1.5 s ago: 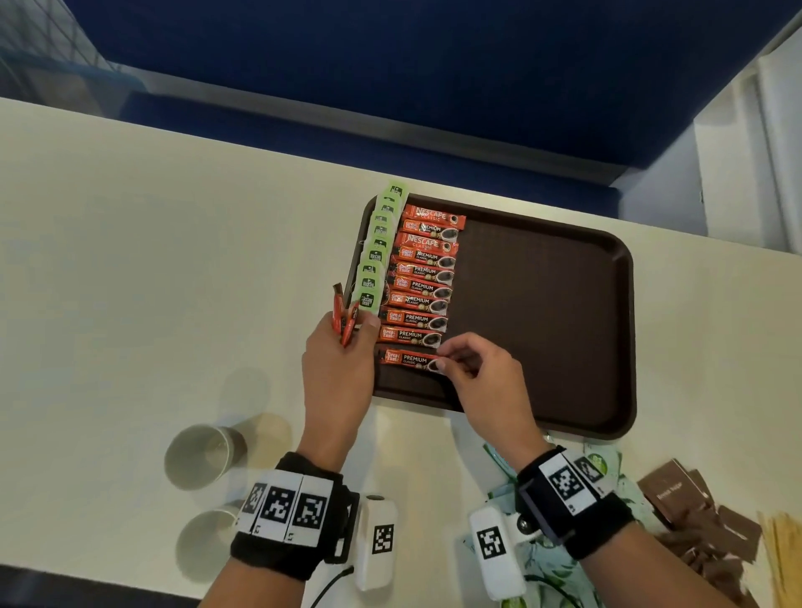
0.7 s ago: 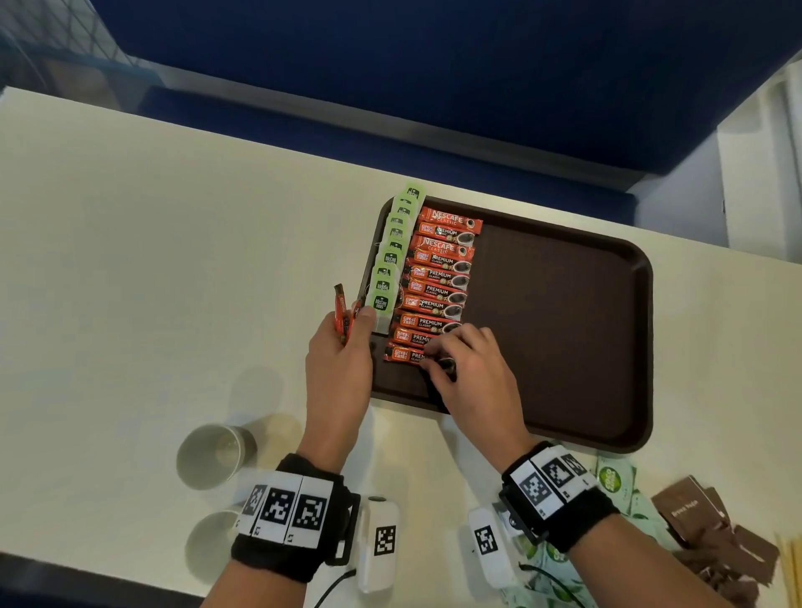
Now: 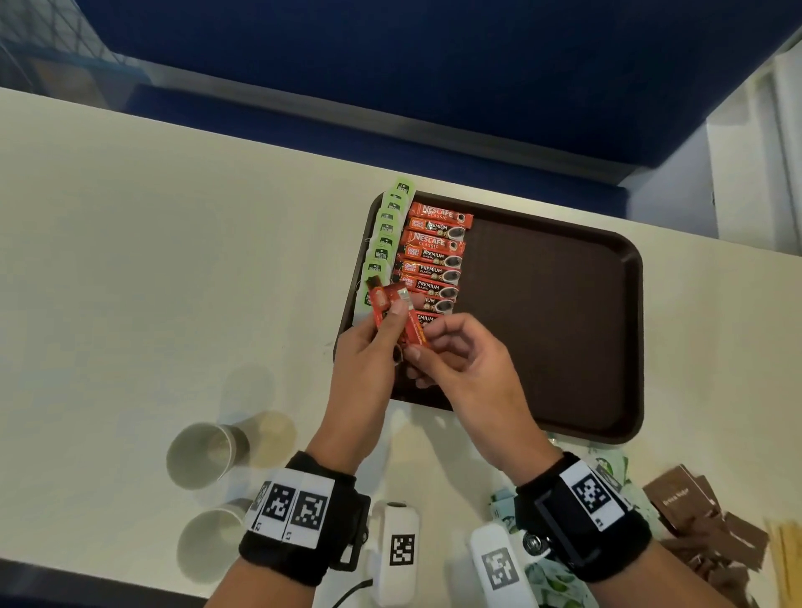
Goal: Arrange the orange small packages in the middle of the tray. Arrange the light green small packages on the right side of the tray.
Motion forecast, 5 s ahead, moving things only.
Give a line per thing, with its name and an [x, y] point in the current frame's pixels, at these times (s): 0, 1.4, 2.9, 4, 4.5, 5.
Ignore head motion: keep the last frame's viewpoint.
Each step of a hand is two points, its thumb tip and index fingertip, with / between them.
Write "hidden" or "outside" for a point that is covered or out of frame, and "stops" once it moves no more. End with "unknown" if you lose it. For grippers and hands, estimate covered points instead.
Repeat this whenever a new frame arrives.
orange coffee stick: [410, 320] [409, 368] stops
orange coffee stick: [378, 302] [357, 335] [411, 376] [407, 381] [379, 360] [379, 360]
left hand: [397, 304]/[420, 300] [379, 352]/[372, 356] [385, 362]/[382, 352] [384, 363]/[366, 347] [491, 371]/[490, 360] [571, 563]/[519, 486]
right hand: [414, 349]/[426, 336] [433, 366]/[429, 362] [441, 373]/[447, 368] [432, 378]/[448, 371] [568, 405]/[570, 399] [582, 585]/[618, 521]

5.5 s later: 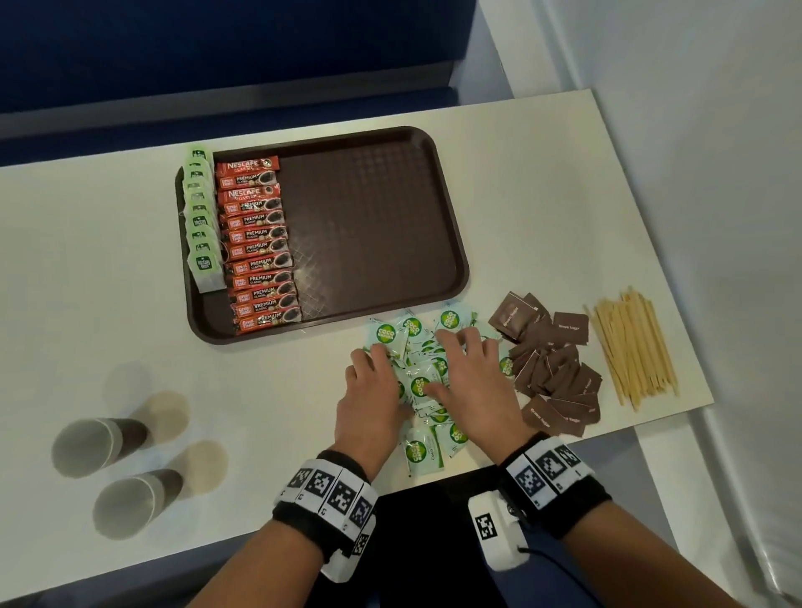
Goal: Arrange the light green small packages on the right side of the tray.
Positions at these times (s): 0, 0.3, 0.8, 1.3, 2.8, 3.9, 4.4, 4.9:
stack of light green sachets: [401, 376] [395, 374] [391, 377] [377, 370] [329, 319] [319, 314] [298, 268] [257, 235]
light green sachet: hidden hidden hidden hidden hidden [383, 286] [328, 220] [322, 159]
left hand: [411, 409]/[384, 354] [401, 397]/[390, 352] [403, 397]/[394, 356] [395, 378]/[378, 348] [342, 295]/[341, 292] [321, 282]/[325, 289] [297, 231]/[290, 215] [256, 193]/[246, 193]
right hand: [426, 384]/[440, 334] [425, 381]/[435, 344] [419, 378]/[430, 344] [421, 367]/[436, 349] [352, 323]/[348, 284] [357, 283]/[360, 280] [331, 194]/[323, 191] [334, 152]/[330, 146]

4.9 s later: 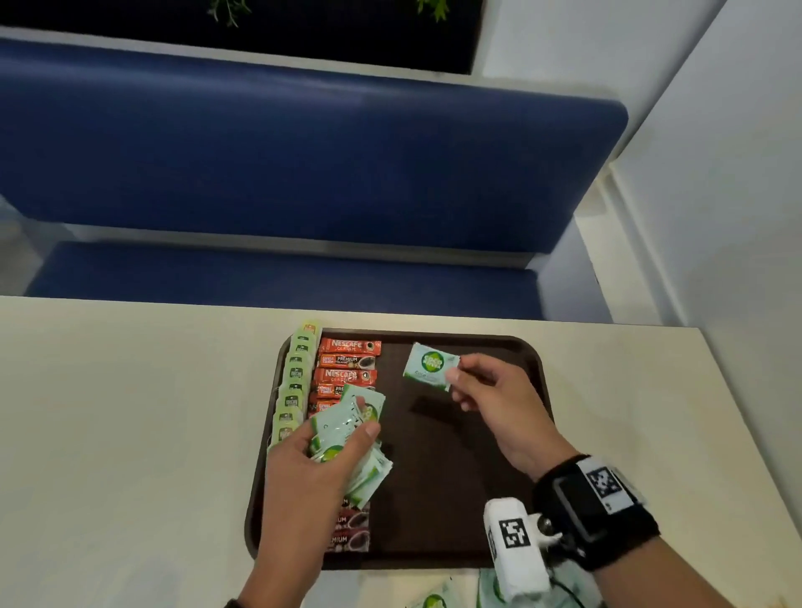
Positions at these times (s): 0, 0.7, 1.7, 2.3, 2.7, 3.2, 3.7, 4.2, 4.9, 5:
stack of light green sachets: [350, 441] [335, 439] [335, 425] [370, 437] [352, 446] [347, 445] [349, 445] [356, 415] [342, 408] [339, 408]
light green sachet: [431, 366] [402, 356] [398, 355] [397, 347] stops
light green sachet: hidden hidden hidden [396, 384] [400, 373] [398, 366] [398, 364] [394, 355] stops
left hand: [377, 429]/[362, 416] [359, 429]/[344, 416] [355, 405]/[340, 397] [393, 412]/[384, 397] [375, 421]/[364, 414] [366, 419]/[357, 411] [366, 420]/[357, 412] [370, 391]/[368, 385] [366, 392]/[358, 378] [360, 393]/[353, 380]
right hand: [451, 373]/[448, 364] [406, 365]/[403, 354] [406, 357]/[408, 338] [410, 384]/[398, 365] [410, 367]/[405, 358] [398, 377]/[410, 338] [397, 373]/[411, 337] [370, 442]/[384, 415] [384, 400]/[387, 395] [389, 396]/[391, 398]

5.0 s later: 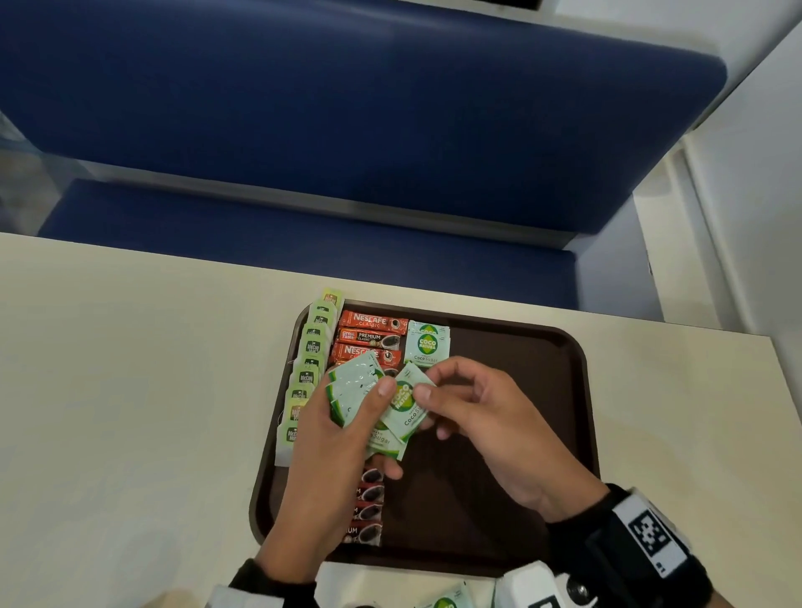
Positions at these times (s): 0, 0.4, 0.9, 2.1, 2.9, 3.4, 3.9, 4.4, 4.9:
stack of light green sachets: [362, 399] [348, 396] [349, 404] [360, 391] [353, 384] [350, 397] [348, 398] [369, 397] [349, 401]
light green sachet: [406, 401] [427, 383] [427, 360] [427, 358] [427, 350] stops
light green sachet: hidden hidden hidden hidden [445, 383] [428, 373] [425, 369] stops
left hand: [388, 386]/[378, 366] [363, 375]/[349, 355] [364, 386]/[353, 367] [378, 368]/[366, 355] [373, 367]/[369, 355] [370, 381]/[360, 363] [369, 382]/[357, 364] [389, 376]/[387, 363] [357, 379]/[354, 366]
right hand: [419, 390]/[420, 390] [438, 386]/[435, 371] [437, 366]/[448, 347] [434, 361]/[454, 340] [459, 388]/[467, 374] [442, 368]/[449, 342] [440, 365]/[449, 340] [393, 406]/[404, 377] [454, 373]/[444, 363]

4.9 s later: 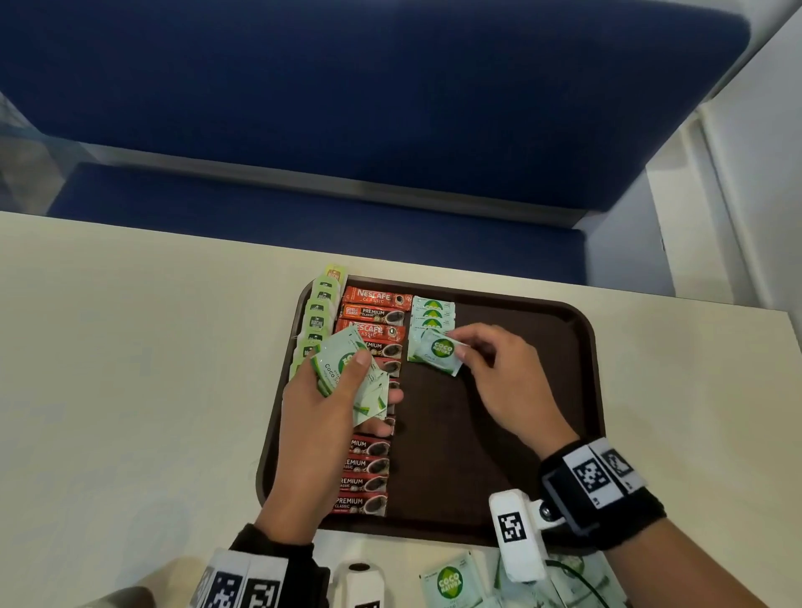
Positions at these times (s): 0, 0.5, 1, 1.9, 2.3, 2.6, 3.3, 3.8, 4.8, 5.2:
stack of light green sachets: [352, 372] [351, 377] [355, 376] [369, 381] [362, 386] [360, 387] [365, 382] [378, 401] [371, 411] [369, 412]
light green sachet: hidden hidden hidden hidden hidden hidden hidden [420, 356] [430, 381] [430, 378]
left hand: [360, 350]/[357, 338] [363, 356]/[360, 343] [366, 353]/[363, 341] [377, 356]/[380, 349] [369, 361]/[371, 353] [366, 360]/[367, 351] [375, 356]/[376, 347] [391, 365]/[395, 364] [386, 378]/[388, 378] [383, 378]/[385, 378]
right hand: [459, 347]/[449, 337] [450, 348]/[441, 336] [452, 348]/[452, 326] [463, 357]/[459, 350] [450, 360]/[462, 342] [449, 356]/[462, 337] [450, 351]/[467, 337] [435, 372]/[435, 367] [454, 371]/[463, 351] [450, 366]/[462, 345]

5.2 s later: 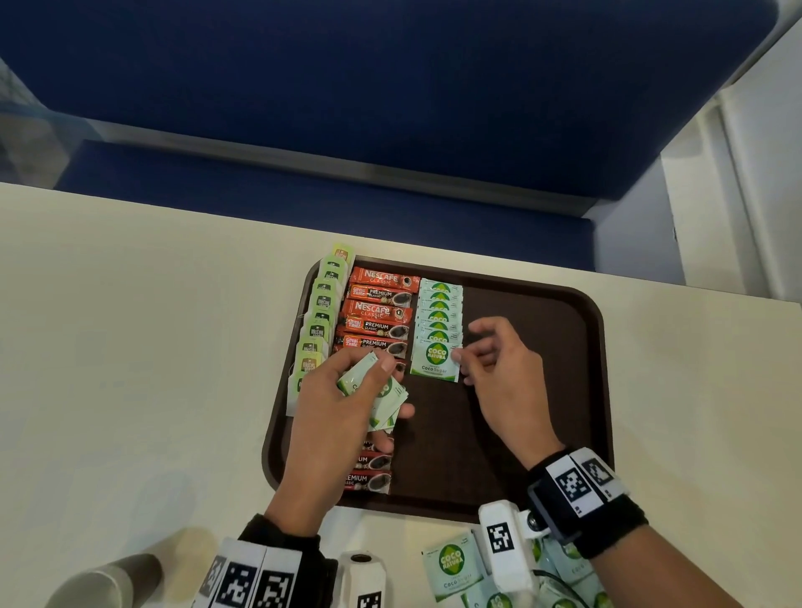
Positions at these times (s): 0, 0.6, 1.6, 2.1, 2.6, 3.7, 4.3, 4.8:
stack of light green sachets: [376, 390] [381, 387] [378, 391] [373, 389] [373, 385] [363, 375] [361, 359] [362, 363]
left hand: [390, 357]/[392, 357] [381, 357]/[393, 352] [387, 370]/[389, 353] [381, 368]/[385, 352] [373, 370]/[386, 348] [393, 362]/[382, 349] [367, 348]/[371, 342] [368, 350]/[371, 343]
right hand: [457, 349]/[470, 328] [461, 343]/[475, 329] [452, 371]/[464, 351] [448, 368]/[466, 340] [452, 363]/[470, 340] [456, 379]/[453, 384] [457, 379]/[462, 384] [451, 379]/[460, 380]

